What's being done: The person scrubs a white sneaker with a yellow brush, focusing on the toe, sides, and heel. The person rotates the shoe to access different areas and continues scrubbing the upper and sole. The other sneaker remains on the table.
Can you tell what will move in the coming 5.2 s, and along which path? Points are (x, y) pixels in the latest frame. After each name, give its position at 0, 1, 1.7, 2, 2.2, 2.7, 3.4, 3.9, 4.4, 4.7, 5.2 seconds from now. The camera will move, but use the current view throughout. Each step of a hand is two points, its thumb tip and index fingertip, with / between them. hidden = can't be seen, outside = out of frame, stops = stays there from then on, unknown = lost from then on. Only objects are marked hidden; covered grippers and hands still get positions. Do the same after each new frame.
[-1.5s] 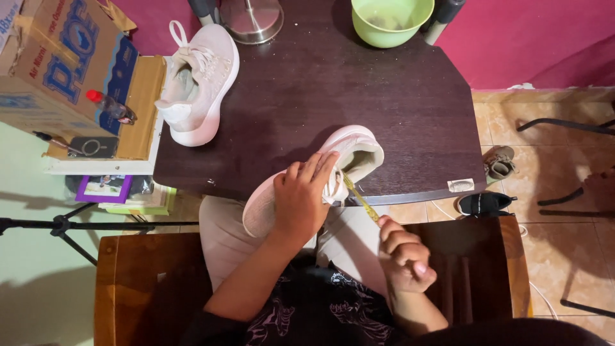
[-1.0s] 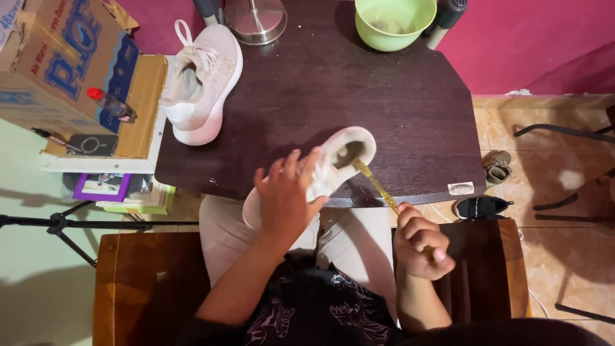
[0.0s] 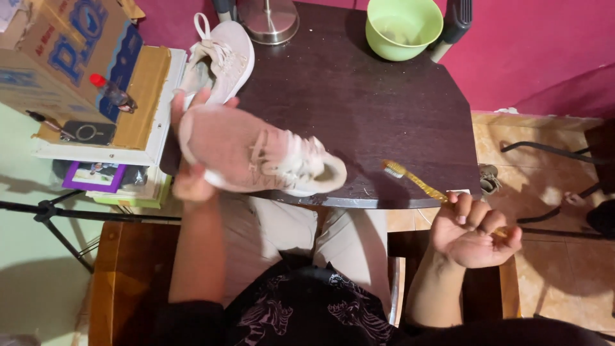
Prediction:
white sneaker: (261, 154) (327, 137) (348, 142) (348, 144) (347, 144) (344, 145) (339, 139) (335, 139) (327, 138) (320, 137) (315, 138)
yellow toothbrush: (440, 196) (384, 197) (394, 200) (394, 200) (394, 201) (405, 188) (417, 172) (408, 176) (412, 174) (396, 174) (405, 178)
left hand: (204, 172)/(178, 98) (301, 127)/(311, 87) (330, 131)/(334, 88) (329, 134)/(333, 91) (329, 131)/(335, 87) (323, 126)/(330, 82) (313, 115)/(324, 71) (307, 115)/(320, 67) (297, 113)/(308, 66) (289, 113)/(298, 67) (279, 117)/(289, 73)
right hand: (519, 231)/(480, 240) (437, 205)/(413, 221) (462, 199)/(434, 216) (446, 198)/(422, 218) (447, 215)/(427, 228) (461, 199)/(440, 210) (467, 180)/(447, 193) (456, 179)/(438, 194) (463, 173)/(442, 191) (456, 171)/(437, 188) (450, 177)/(435, 193)

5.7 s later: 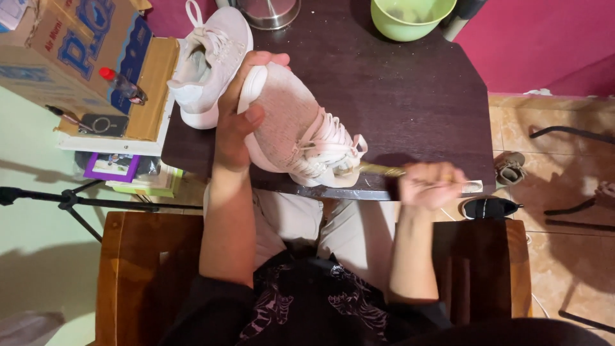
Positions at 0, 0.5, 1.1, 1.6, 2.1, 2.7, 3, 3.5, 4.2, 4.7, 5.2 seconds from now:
white sneaker: (298, 129) (300, 129) (313, 132) (307, 132) (305, 135) (249, 203) (259, 204) (280, 203) (292, 197) (296, 195) (312, 198)
yellow toothbrush: (404, 174) (393, 176) (405, 171) (398, 164) (428, 157) (360, 208) (361, 203) (361, 207) (373, 195) (384, 189) (399, 190)
left hand: (259, 109)/(272, 62) (263, 106)/(268, 57) (289, 103)/(282, 58) (285, 103)/(269, 57) (275, 115)/(263, 66) (205, 244)/(163, 214) (204, 252)/(166, 221) (242, 251)/(203, 228) (252, 245)/(219, 221) (257, 244)/(226, 224) (264, 246)/(246, 229)
right hand: (461, 170)/(445, 188) (458, 171)/(439, 192) (466, 168)/(435, 178) (467, 162)/(439, 169) (491, 170)/(464, 170) (401, 210)/(387, 211) (401, 192)/(392, 189) (402, 189)/(393, 189) (417, 181)/(404, 170) (420, 176)/(407, 159) (427, 173)/(416, 165)

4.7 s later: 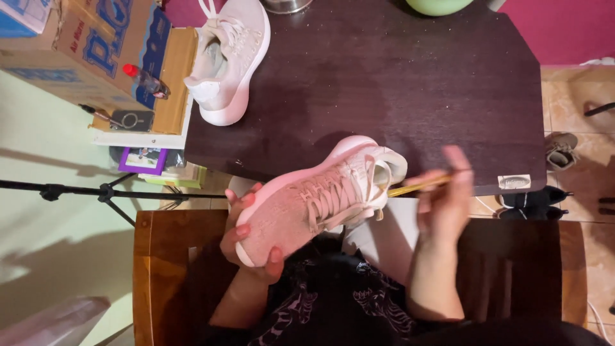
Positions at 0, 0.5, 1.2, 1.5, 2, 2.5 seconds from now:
white sneaker: (319, 200) (336, 203) (332, 203) (333, 204) (336, 206) (342, 204)
yellow toothbrush: (415, 187) (432, 190) (423, 190) (426, 189) (445, 186) (450, 199)
left hand: (279, 252)/(247, 231) (286, 252)/(267, 237) (288, 257)/(270, 241) (288, 262)/(271, 243) (288, 268)/(275, 243) (306, 273)/(284, 241)
right hand: (457, 175)/(442, 155) (467, 174)/(453, 163) (472, 175)/(462, 165) (441, 178)/(455, 173) (475, 180)/(486, 191) (491, 221)/(505, 235)

